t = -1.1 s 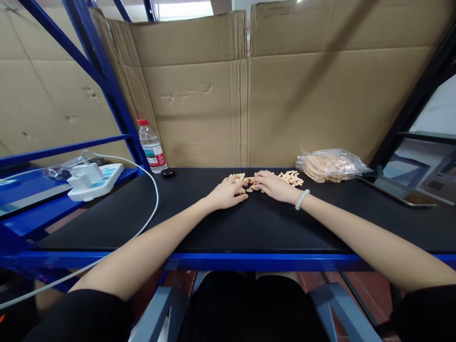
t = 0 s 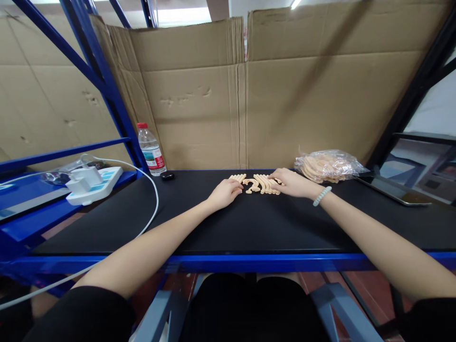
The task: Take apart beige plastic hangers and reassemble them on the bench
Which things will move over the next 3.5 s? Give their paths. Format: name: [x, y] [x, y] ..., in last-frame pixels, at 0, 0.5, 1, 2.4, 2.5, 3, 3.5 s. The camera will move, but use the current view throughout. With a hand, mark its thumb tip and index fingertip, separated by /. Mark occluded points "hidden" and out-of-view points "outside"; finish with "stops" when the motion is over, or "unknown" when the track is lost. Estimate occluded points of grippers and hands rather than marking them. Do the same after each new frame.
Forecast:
left hand: [241, 190]/[244, 190] [243, 193]/[245, 188] [242, 193]/[244, 187] [225, 181]/[237, 177] [225, 181]/[236, 177] [225, 179]/[230, 176] [222, 176]/[221, 175]
right hand: [270, 185]/[267, 182] [260, 193]/[257, 180] [284, 176]/[275, 173] [283, 180]/[280, 173] [282, 179]/[279, 173] [279, 176]/[275, 170] [278, 176]/[275, 175]

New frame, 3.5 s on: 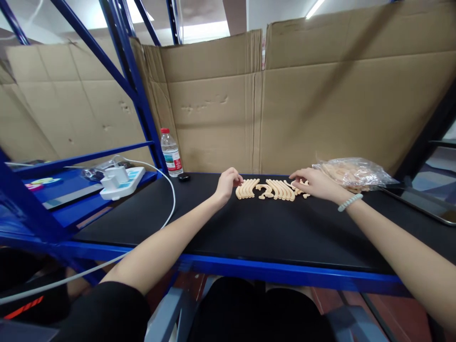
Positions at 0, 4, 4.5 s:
right hand: [293, 182]/[291, 181] [301, 170]/[296, 172] [298, 173]/[294, 175]

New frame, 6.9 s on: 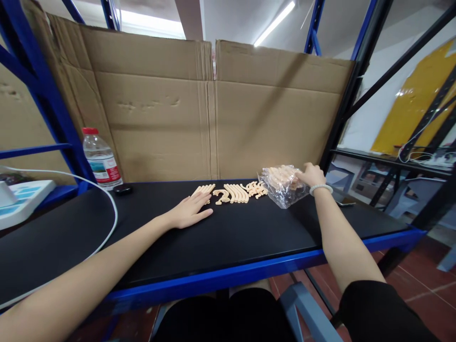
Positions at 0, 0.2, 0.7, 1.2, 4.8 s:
clear plastic bag of hanger parts: [284, 184] [285, 185] [286, 173] [281, 175] [281, 175]
left hand: [212, 210]/[211, 197] [213, 210]/[211, 196] [213, 210]/[212, 197] [212, 211]/[211, 197] [198, 189]/[200, 185]
right hand: [297, 172]/[303, 167] [298, 183]/[304, 184] [307, 164]/[308, 165] [257, 180]/[252, 181] unknown

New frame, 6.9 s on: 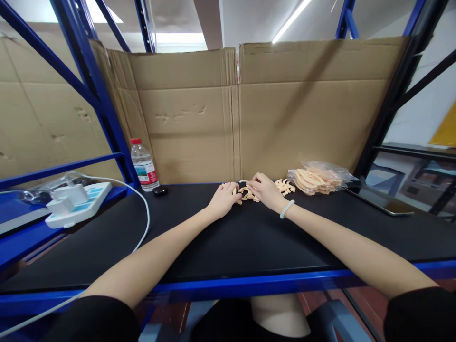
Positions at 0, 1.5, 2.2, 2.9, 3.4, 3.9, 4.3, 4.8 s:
beige plastic hanger arm: hidden [227, 199] [226, 208] [231, 216] [226, 209] [224, 207] [218, 208] [215, 206]
beige plastic hanger hook: [244, 191] [261, 184] [256, 204] [255, 208] [257, 206] [253, 204] [249, 199] [246, 198]
left hand: [238, 198]/[240, 201] [251, 208]/[242, 205] [248, 217]/[242, 213] [250, 221]/[245, 220] [252, 219]/[244, 217] [247, 218]/[237, 215] [245, 213]/[234, 213] [243, 209]/[238, 206]
right hand: [248, 185]/[246, 188] [254, 200]/[259, 199] [252, 213]/[252, 212] [249, 217]/[253, 217] [249, 213]/[254, 214] [246, 211]/[248, 211] [269, 188]/[262, 185] [278, 194]/[274, 199]

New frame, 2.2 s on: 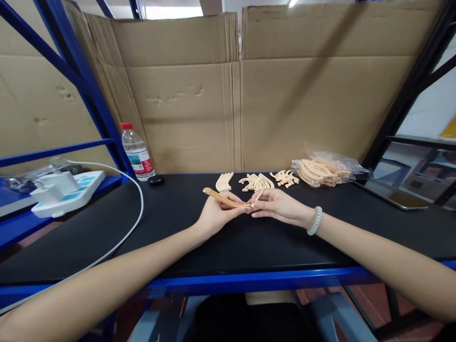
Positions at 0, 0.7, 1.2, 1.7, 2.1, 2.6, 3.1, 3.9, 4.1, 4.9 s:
beige plastic hanger arm: [225, 199] [230, 208] [225, 200] [223, 198] [216, 199] [213, 198] [214, 199] stops
beige plastic hanger hook: [258, 196] [257, 200] [259, 197] [254, 195] [250, 190] [247, 189] stops
beige plastic hanger arm: hidden hidden hidden hidden hidden [273, 186] [276, 187] [268, 174] [277, 168] [265, 183]
left hand: [249, 210]/[242, 205] [251, 214]/[246, 212] [253, 211]/[244, 210] [247, 210]/[236, 208] [246, 205]/[233, 205] [243, 200]/[238, 197] [243, 202]/[243, 195] [244, 202]/[244, 197] [245, 203]/[243, 195] [247, 206]/[246, 202]
right hand: [253, 206]/[253, 204] [250, 209]/[254, 209] [249, 206]/[255, 206] [246, 203]/[249, 203] [272, 178]/[264, 176] [281, 185]/[277, 190] [281, 192]/[289, 198] [277, 187]/[274, 178] [268, 186]/[271, 183] [251, 202]/[250, 194]

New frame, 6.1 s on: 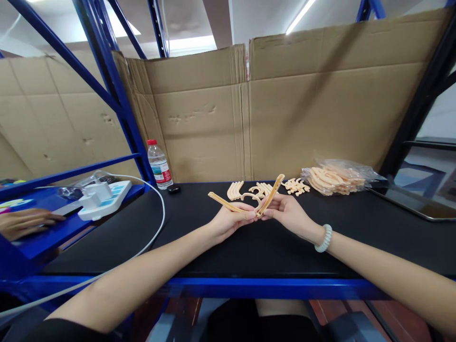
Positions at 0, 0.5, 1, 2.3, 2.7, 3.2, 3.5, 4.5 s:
beige plastic hanger arm: [230, 206] [228, 206] [231, 205] [248, 214] [247, 218] [249, 217] stops
beige plastic hanger hook: [254, 199] [252, 198] [251, 192] [268, 197] [265, 205] stops
beige plastic hanger arm: [271, 197] [270, 195] [270, 192] [288, 213] [287, 219] [289, 219] [288, 218] [288, 214]
left hand: [257, 216]/[256, 212] [258, 214]/[255, 209] [258, 210]/[253, 208] [238, 216]/[236, 212] [234, 217]/[234, 217] [234, 215]/[234, 216] [234, 215]/[234, 214] [236, 214]/[237, 213]
right hand: [260, 213]/[259, 207] [260, 212]/[260, 205] [257, 208]/[260, 202] [304, 213]/[302, 212] [306, 221]/[304, 220] [309, 221]/[309, 220] [310, 218]/[305, 215] [309, 213]/[306, 212]

